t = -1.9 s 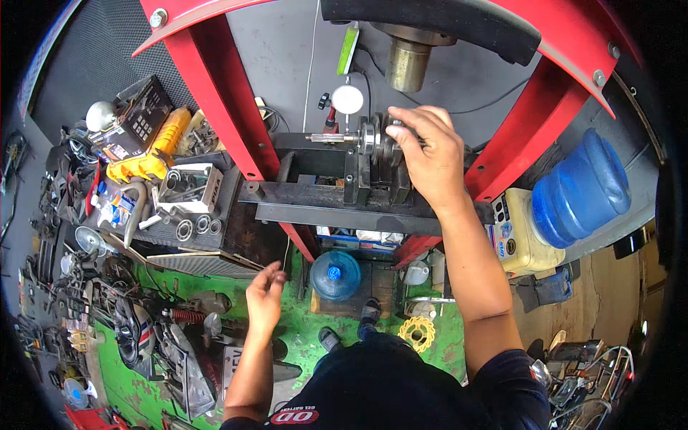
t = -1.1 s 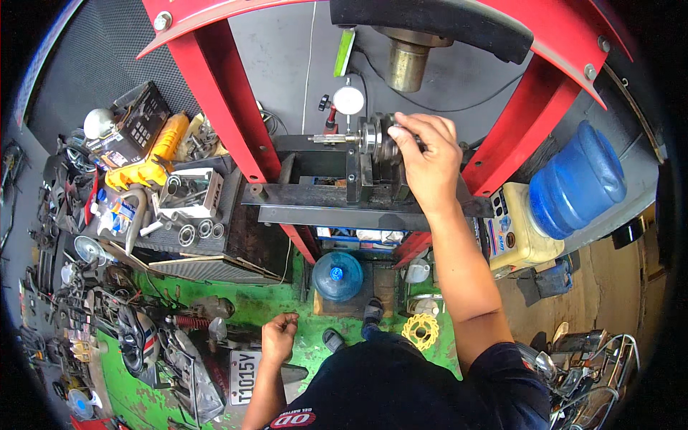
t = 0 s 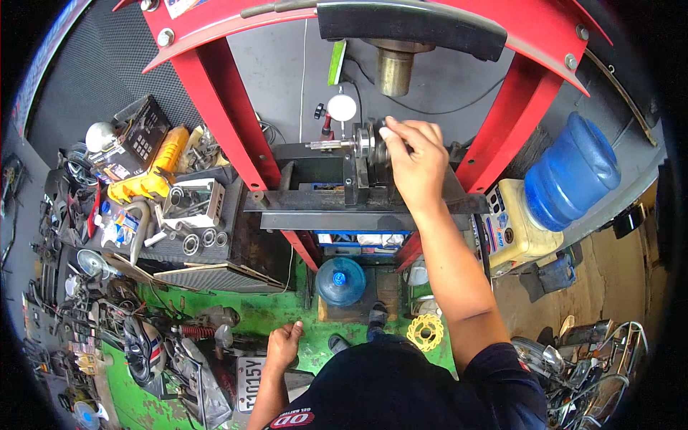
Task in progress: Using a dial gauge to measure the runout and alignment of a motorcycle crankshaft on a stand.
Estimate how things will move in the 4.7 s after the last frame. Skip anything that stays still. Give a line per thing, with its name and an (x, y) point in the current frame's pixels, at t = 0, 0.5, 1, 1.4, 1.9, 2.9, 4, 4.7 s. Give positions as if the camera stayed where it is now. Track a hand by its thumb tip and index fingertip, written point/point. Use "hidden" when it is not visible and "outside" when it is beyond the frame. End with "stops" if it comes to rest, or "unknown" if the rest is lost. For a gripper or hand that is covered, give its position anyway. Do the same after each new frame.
left hand: (302, 325)/(299, 334) (286, 253)/(294, 243) (335, 140)/(330, 137) (336, 135)/(334, 133) (339, 134)/(334, 131) (322, 128)/(324, 126) (329, 132)/(330, 129) (338, 140)/(336, 138)

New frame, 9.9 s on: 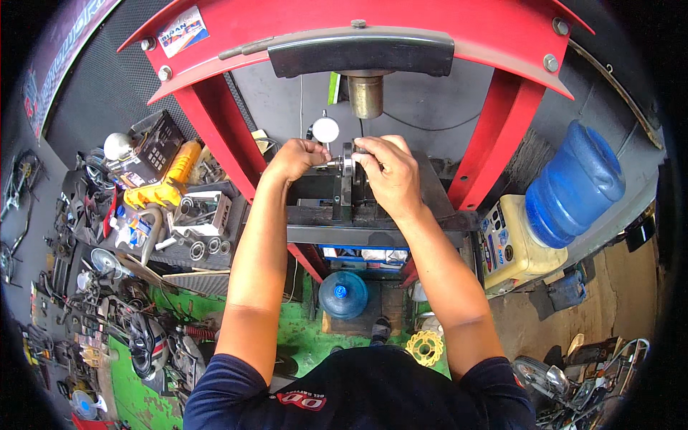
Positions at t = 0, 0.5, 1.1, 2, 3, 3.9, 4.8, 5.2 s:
left hand: (327, 158)/(327, 156) (278, 193)/(276, 181) (297, 293)/(296, 291) (292, 316)/(294, 321) (282, 329)/(283, 332) (284, 347)/(283, 348) (323, 159)/(306, 133) (326, 158)/(294, 128)
right hand: (359, 156)/(360, 142) (361, 158)/(362, 145) (364, 159)/(363, 147) (364, 156)/(367, 147) (364, 166)/(366, 157) (360, 172)/(365, 165) (359, 177)/(364, 173) (357, 182)/(362, 176)

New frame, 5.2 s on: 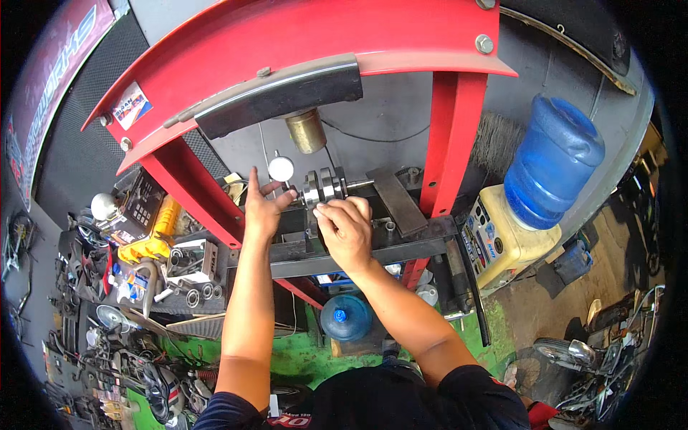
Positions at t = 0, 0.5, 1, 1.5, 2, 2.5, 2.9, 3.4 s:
left hand: (290, 194)/(256, 170) (288, 197)/(267, 171) (290, 196)/(266, 170) (284, 196)/(261, 171) (274, 198)/(249, 174) (260, 236)/(259, 231) (270, 310)/(274, 323) (288, 347)/(288, 357)

